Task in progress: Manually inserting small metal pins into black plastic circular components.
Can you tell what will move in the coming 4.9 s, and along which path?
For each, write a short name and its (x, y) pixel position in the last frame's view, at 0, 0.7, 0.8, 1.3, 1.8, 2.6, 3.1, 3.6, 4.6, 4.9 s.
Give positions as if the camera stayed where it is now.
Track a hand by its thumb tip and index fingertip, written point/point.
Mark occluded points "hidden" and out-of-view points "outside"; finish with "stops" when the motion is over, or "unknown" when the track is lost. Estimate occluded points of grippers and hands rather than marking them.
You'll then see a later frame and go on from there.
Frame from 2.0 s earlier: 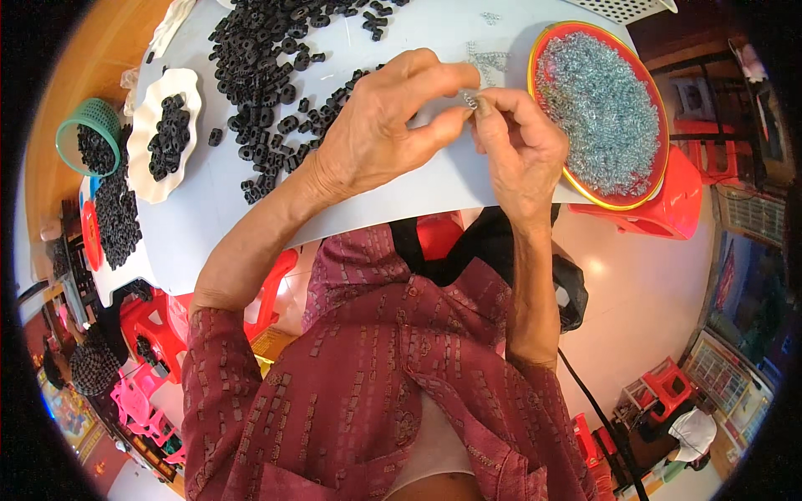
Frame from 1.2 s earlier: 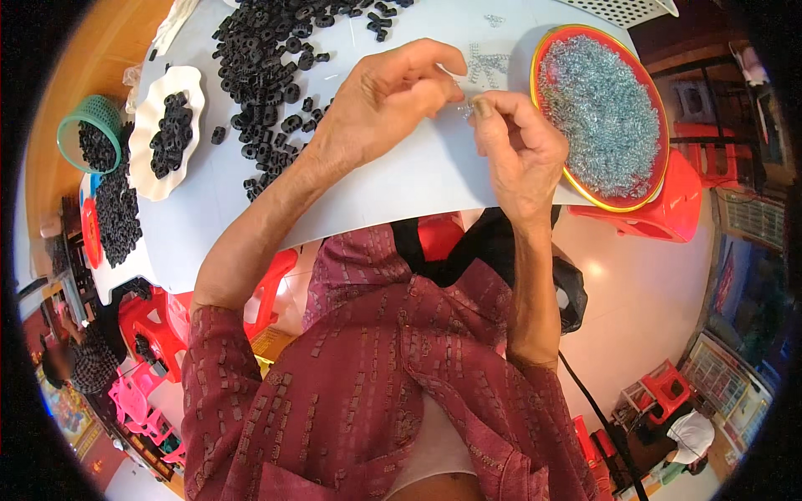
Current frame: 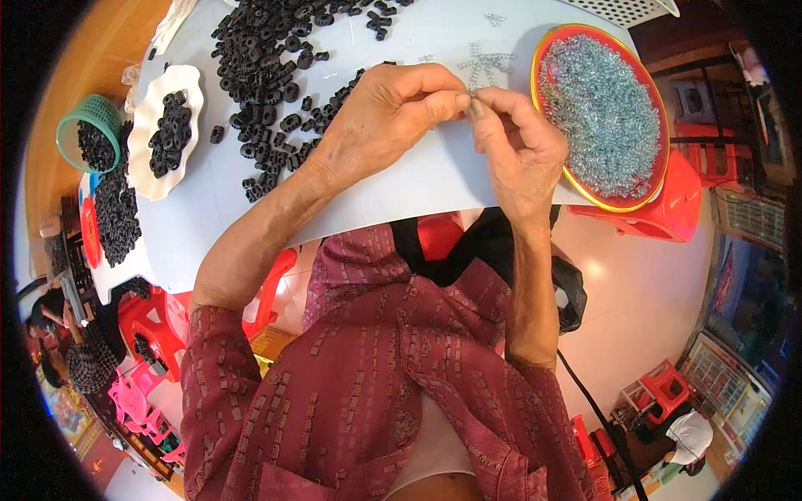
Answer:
left hand: (462, 103)/(463, 107) (457, 103)/(459, 115) (457, 110)/(461, 113) (464, 103)/(466, 84) (452, 104)/(445, 110) (464, 111)/(462, 110) (459, 112)/(467, 99) (459, 113)/(475, 92) (444, 86)/(451, 88) (444, 84)/(447, 70)
right hand: (473, 109)/(474, 100) (478, 115)/(480, 106) (478, 114)/(480, 105) (477, 113)/(479, 105) (473, 115)/(480, 109) (482, 113)/(487, 106) (480, 113)/(485, 106) (479, 114)/(483, 107) (474, 117)/(476, 113) (488, 107)/(487, 111)

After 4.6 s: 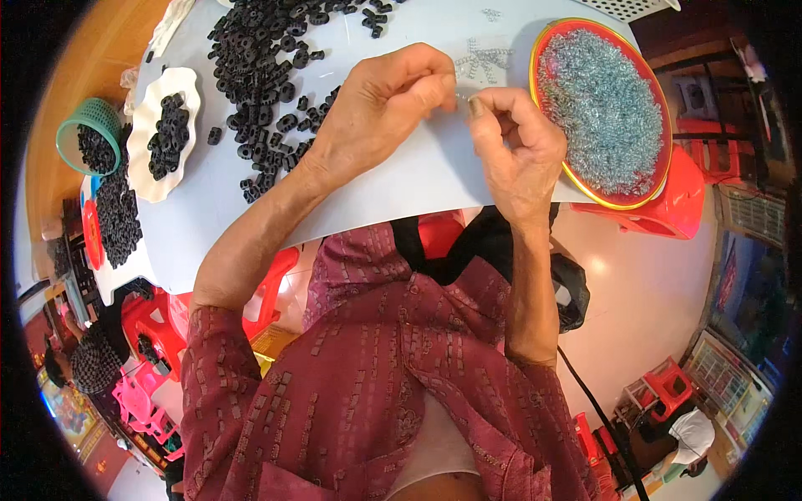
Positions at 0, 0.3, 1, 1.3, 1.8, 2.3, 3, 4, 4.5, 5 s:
small tangle of metal springs: (465, 99) (482, 91) hidden hidden hidden hidden hidden hidden hidden hidden
left hand: (442, 83)/(450, 85) (442, 81)/(446, 66) (440, 89)/(458, 102) (425, 160)/(442, 169) (441, 176)/(449, 179) (443, 179)/(452, 183) (442, 179)/(449, 178) (439, 168)/(446, 170) (440, 172)/(447, 173) (442, 185)/(448, 182)
right hand: (473, 114)/(476, 111) (488, 104)/(487, 108) (463, 112)/(465, 115) (457, 110)/(460, 106) (521, 55)/(513, 45) (513, 58)/(506, 44) (514, 47)/(505, 33) (525, 26)/(524, 24) (491, 37)/(488, 26) (481, 46)/(477, 38)

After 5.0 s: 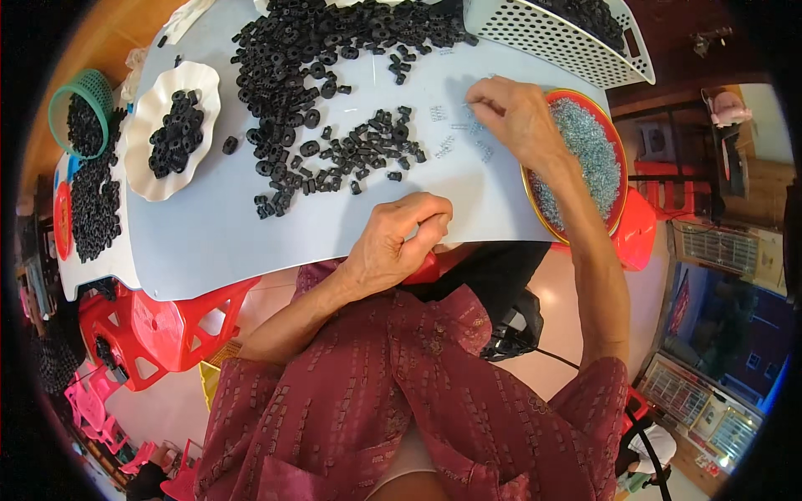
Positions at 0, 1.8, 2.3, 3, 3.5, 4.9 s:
black round plastic housing: hidden (402, 136) (407, 158) (416, 231) (413, 207) (422, 213)
left hand: (438, 221)/(443, 218) (439, 222)/(446, 216) (396, 165)/(412, 151) (413, 241)/(417, 229) (409, 215)/(413, 206) (416, 222)/(420, 216)
right hand: (481, 104)/(478, 96) (414, 145)/(406, 131) (422, 172)/(412, 153) (440, 194)/(437, 177) (439, 206)/(425, 191) (458, 171)/(458, 156)

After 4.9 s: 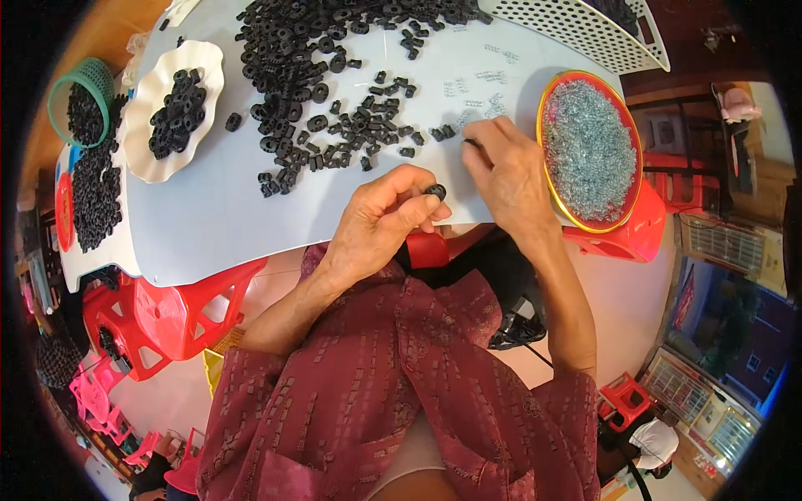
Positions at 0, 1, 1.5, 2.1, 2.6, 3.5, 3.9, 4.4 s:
black round plastic housing: (435, 192) (439, 185) (442, 186) (451, 175) (450, 180) (461, 168) stops
small black plastic plunger: (471, 143) (454, 180) (455, 183) (464, 178) (462, 183) (472, 172) stops
left hand: (429, 200)/(433, 195) (435, 192)/(444, 188) (439, 192)/(448, 188) (451, 187)/(457, 183) (444, 189)/(453, 189) (454, 178)/(459, 177) stops
right hand: (471, 149)/(471, 134) (461, 181)/(455, 169) (459, 184)/(453, 172) (469, 178)/(464, 166) (467, 181)/(461, 168) (472, 174)/(472, 161) (474, 178)/(472, 164) (478, 180)/(479, 165)

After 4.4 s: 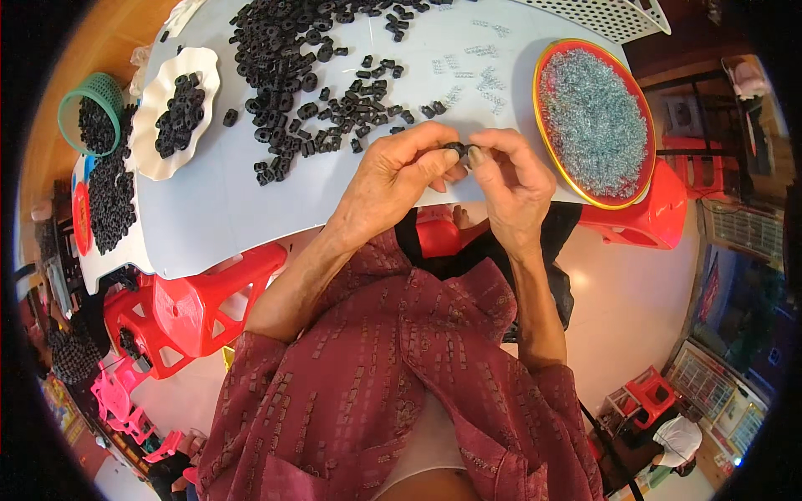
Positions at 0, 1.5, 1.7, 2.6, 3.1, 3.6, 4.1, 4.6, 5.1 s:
black round plastic housing: (454, 149) (466, 140) (469, 141) (464, 148) (465, 150) (487, 77) hidden hidden hidden
left hand: (449, 156)/(458, 155) (449, 142)/(463, 148) (455, 140)/(466, 152) (450, 135)/(466, 155) (456, 142)/(466, 154) (432, 141)/(438, 170) (448, 149)/(452, 173) (454, 161)/(456, 176) (392, 101)/(395, 105)
right hand: (474, 157)/(474, 140) (450, 164)/(466, 123) (449, 158)/(463, 124) (452, 157)/(462, 125) (451, 159)/(464, 126) (472, 83)/(476, 63) outside (457, 20)/(457, 13) (439, 120)/(440, 113)

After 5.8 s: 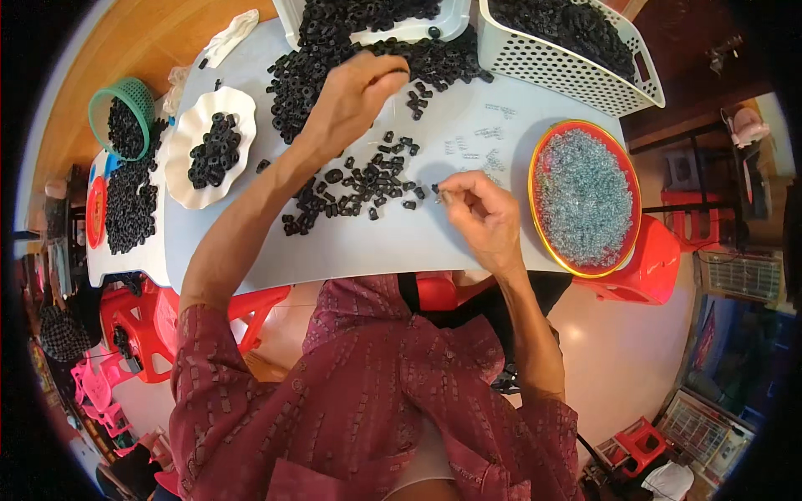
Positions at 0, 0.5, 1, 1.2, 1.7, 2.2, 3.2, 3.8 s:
black round plastic housing: hidden (440, 187) (440, 186) (451, 191) (448, 192) (445, 201) (429, 204) (421, 201)
small metal spring: (440, 197) (458, 190) (461, 187) (463, 185) (458, 188) hidden hidden hidden
small black plastic plunger: hidden hidden hidden hidden hidden hidden (426, 149) (434, 170)
left hand: (403, 83)/(410, 77) (434, 195)/(442, 181) (433, 192)/(444, 180) (438, 194)/(454, 188) (439, 196)/(456, 189) (434, 203)/(453, 201) (420, 209)/(437, 201) (414, 206)/(432, 196)
right hand: (448, 201)/(445, 191) (466, 187)/(465, 177) (468, 187)/(469, 176) (469, 185)/(470, 174) (464, 186)/(464, 178) (455, 195)/(457, 194) (452, 149)/(452, 141) (448, 180)/(444, 169)

